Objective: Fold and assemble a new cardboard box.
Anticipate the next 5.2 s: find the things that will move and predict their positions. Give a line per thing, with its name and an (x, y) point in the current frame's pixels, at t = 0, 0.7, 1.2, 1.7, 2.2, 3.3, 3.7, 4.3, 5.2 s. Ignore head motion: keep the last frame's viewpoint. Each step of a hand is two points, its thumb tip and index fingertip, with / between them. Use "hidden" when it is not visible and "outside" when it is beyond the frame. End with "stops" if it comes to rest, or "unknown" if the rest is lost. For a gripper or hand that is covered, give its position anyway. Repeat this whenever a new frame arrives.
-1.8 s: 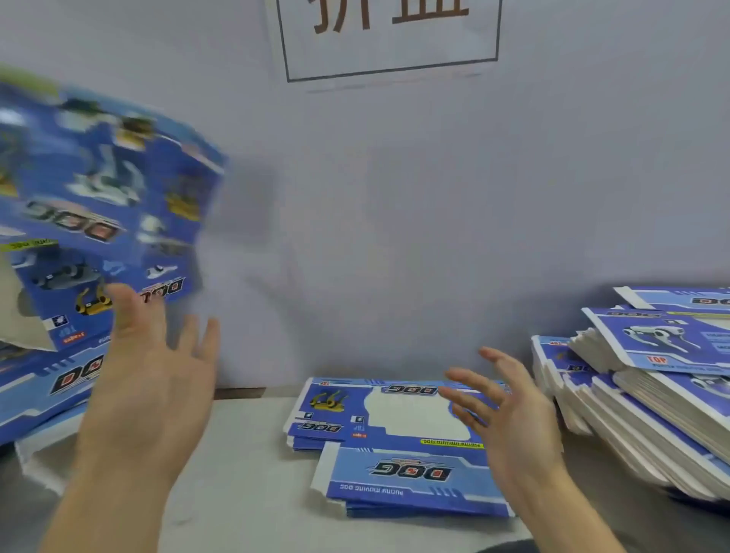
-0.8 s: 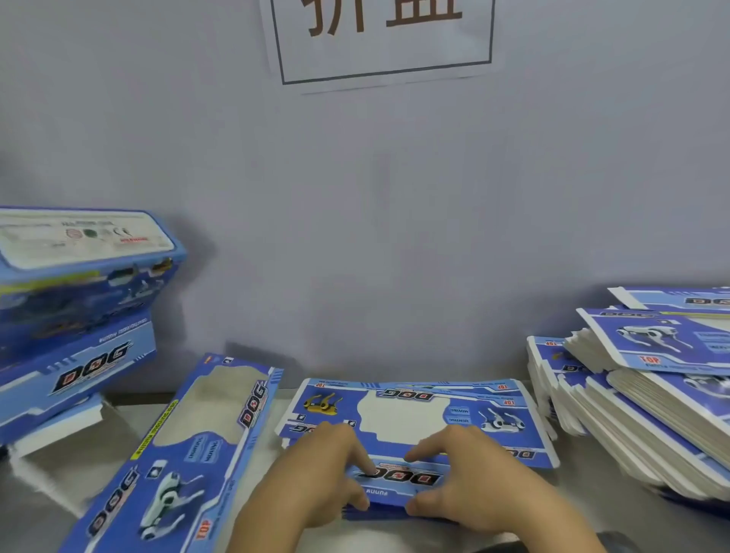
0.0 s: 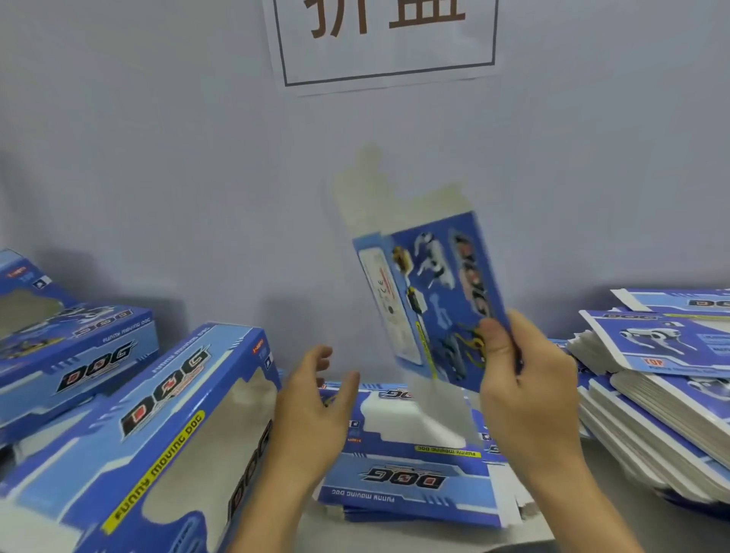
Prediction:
blue DOG toy box: (433, 299) (413, 343) (416, 353) (402, 383) (408, 392) (424, 419) (418, 421) (425, 413) (486, 383)
left hand: (356, 370)/(338, 342) (379, 349)/(349, 323) (422, 370)/(394, 332) (379, 333)/(326, 277) (380, 315)/(351, 245) (343, 298)/(368, 321) (335, 316)/(338, 249) (320, 288)/(365, 283) (277, 315)/(294, 319)
right hand: (486, 320)/(481, 355) (461, 341)/(471, 315) (454, 337)/(460, 297) (434, 348)/(448, 281) (442, 343)/(469, 259) (475, 296)/(450, 320) (474, 311)/(456, 247) (508, 290)/(471, 276) (563, 272)/(540, 257)

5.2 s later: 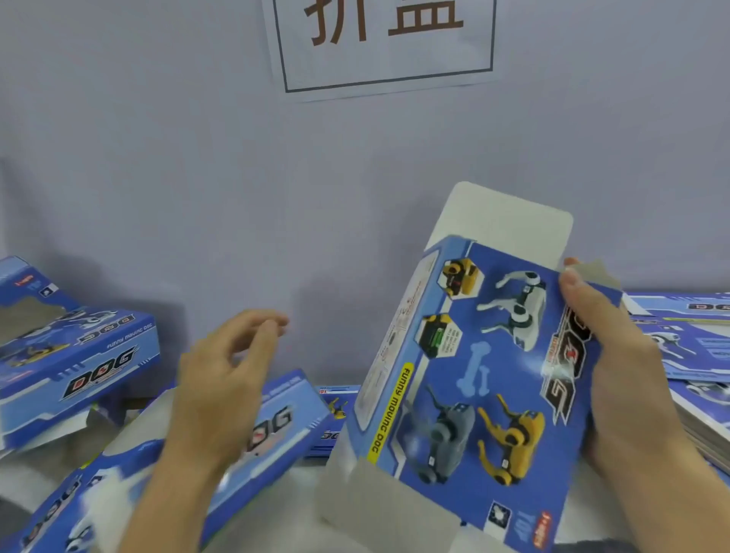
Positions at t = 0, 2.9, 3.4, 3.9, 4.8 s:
blue DOG toy box: (485, 388) (487, 474) (485, 472) (448, 430) (428, 418)
left hand: (277, 320)/(294, 323) (362, 303)/(369, 268) (353, 300)/(366, 316) (268, 281)/(271, 269) (375, 284)/(378, 303)

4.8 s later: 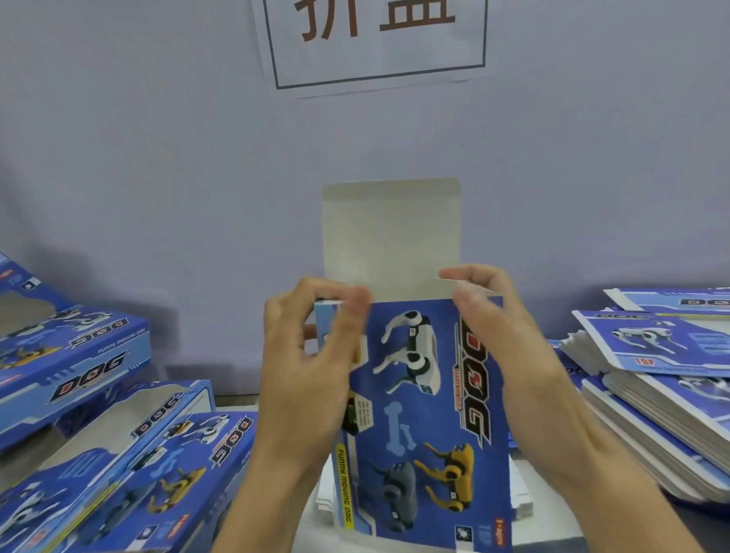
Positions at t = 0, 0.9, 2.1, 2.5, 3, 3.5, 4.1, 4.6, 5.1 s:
blue DOG toy box: (420, 416) (409, 415) (414, 415) (402, 415) (406, 413) (388, 407) (379, 277) (401, 423) (408, 454)
left hand: (365, 281)/(369, 301) (349, 297)/(356, 288) (357, 308)/(373, 305) (370, 319)/(362, 307) (373, 316)/(373, 322) (354, 307)/(342, 287) (303, 295)/(291, 297) (324, 309)/(307, 298) (350, 322)/(331, 325)
right hand: (443, 290)/(433, 290) (476, 289)/(447, 289) (441, 308)/(447, 309) (434, 322)/(435, 308) (441, 330)/(446, 322) (417, 308)/(447, 243) (426, 306)/(421, 322) (408, 409)/(428, 319) (414, 358)/(436, 301)

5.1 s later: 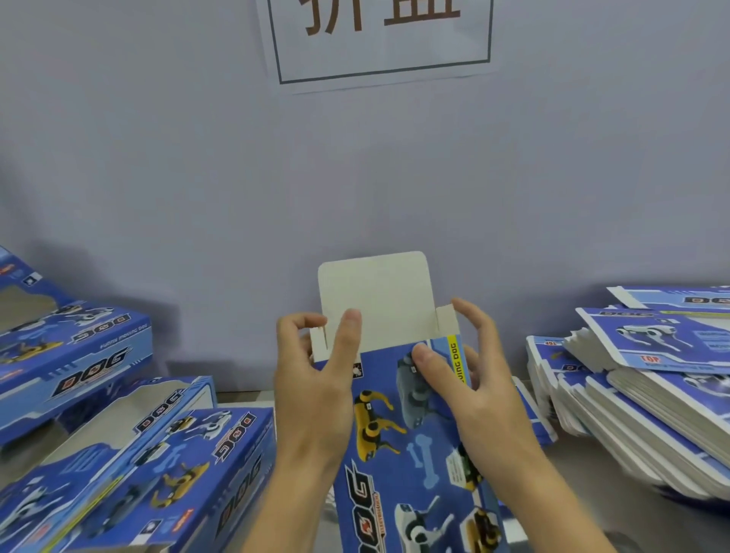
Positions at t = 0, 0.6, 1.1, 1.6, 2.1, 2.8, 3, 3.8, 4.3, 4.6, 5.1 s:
blue DOG toy box: (413, 450) (402, 458) (402, 460) (400, 458) (425, 420) (401, 478) (413, 478) (423, 464) (446, 446) (410, 429) (453, 374)
left hand: (355, 318)/(335, 321) (355, 331)/(360, 368) (340, 350)/(329, 315) (307, 339)/(334, 361) (308, 323)/(333, 317) (361, 356)/(368, 358) (378, 364)/(381, 348) (367, 342)/(385, 342) (396, 361)/(413, 379) (401, 366)/(401, 376) (400, 400)/(388, 345)
right hand: (419, 354)/(441, 298) (438, 332)/(406, 349) (430, 350)/(421, 338) (468, 347)/(426, 361) (456, 331)/(454, 322) (435, 366)/(415, 374) (433, 365)/(422, 362) (464, 354)/(458, 334) (524, 340)/(518, 331) (498, 322)/(467, 326) (551, 336)/(519, 323)

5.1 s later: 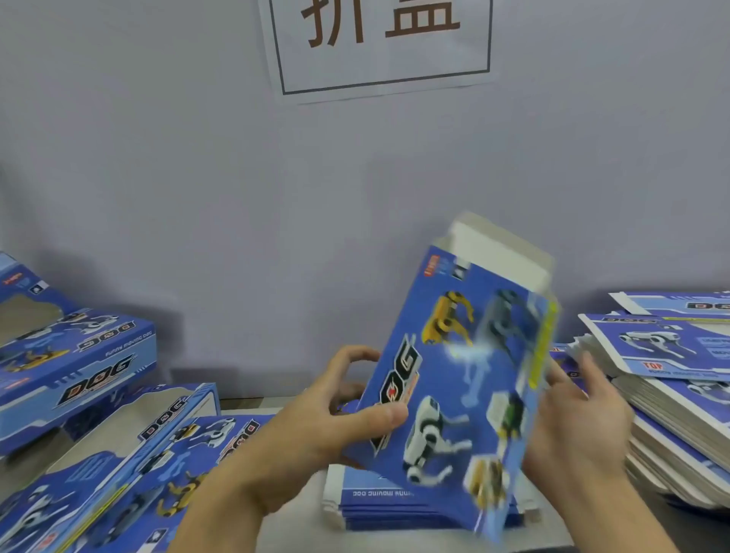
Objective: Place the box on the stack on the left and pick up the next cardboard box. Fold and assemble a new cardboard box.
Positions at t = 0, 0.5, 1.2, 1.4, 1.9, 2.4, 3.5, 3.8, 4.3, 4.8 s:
blue DOG toy box: (456, 382) (20, 45) hidden hidden hidden hidden hidden hidden hidden hidden
blue DOG toy box: (394, 488) (394, 488) (411, 481) (413, 478) (397, 320) (408, 329) (410, 374) (409, 393) (388, 410) (410, 414)
left hand: (403, 408)/(392, 353) (177, 288)/(175, 270) (383, 510)/(386, 444) (378, 501)/(389, 456) (355, 356)/(319, 309) (342, 326)/(324, 292) (392, 318)/(329, 263) (400, 333)/(347, 250) (383, 305)/(315, 258) (400, 316)/(369, 281)
right hand: (554, 343)/(521, 330) (525, 375)/(489, 361) (404, 498)/(396, 450) (404, 501)/(399, 439) (465, 355)/(440, 350) (478, 319)/(463, 307) (450, 344)/(457, 276) (447, 357)/(474, 270) (420, 337)/(446, 272) (431, 324)/(444, 272)

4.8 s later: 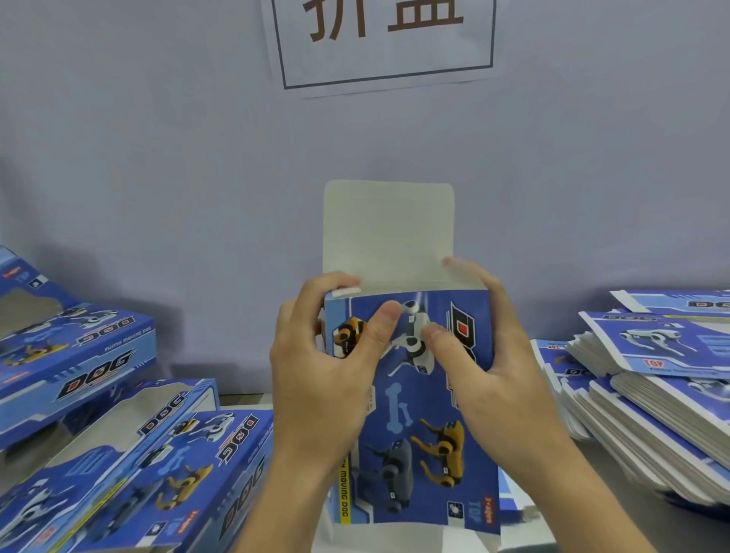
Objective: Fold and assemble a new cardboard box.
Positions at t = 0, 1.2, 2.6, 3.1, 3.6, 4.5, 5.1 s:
blue DOG toy box: (413, 405) (416, 423) (408, 412) (446, 450) (476, 479) (440, 454) (436, 404)
left hand: (401, 311)/(370, 276) (338, 315)/(333, 250) (285, 281)/(321, 254) (326, 319)/(343, 323) (377, 369)/(387, 356) (306, 324)/(296, 325) (397, 281)/(368, 250)
right hand: (432, 320)/(445, 267) (467, 318)/(455, 252) (489, 320)/(486, 239) unknown

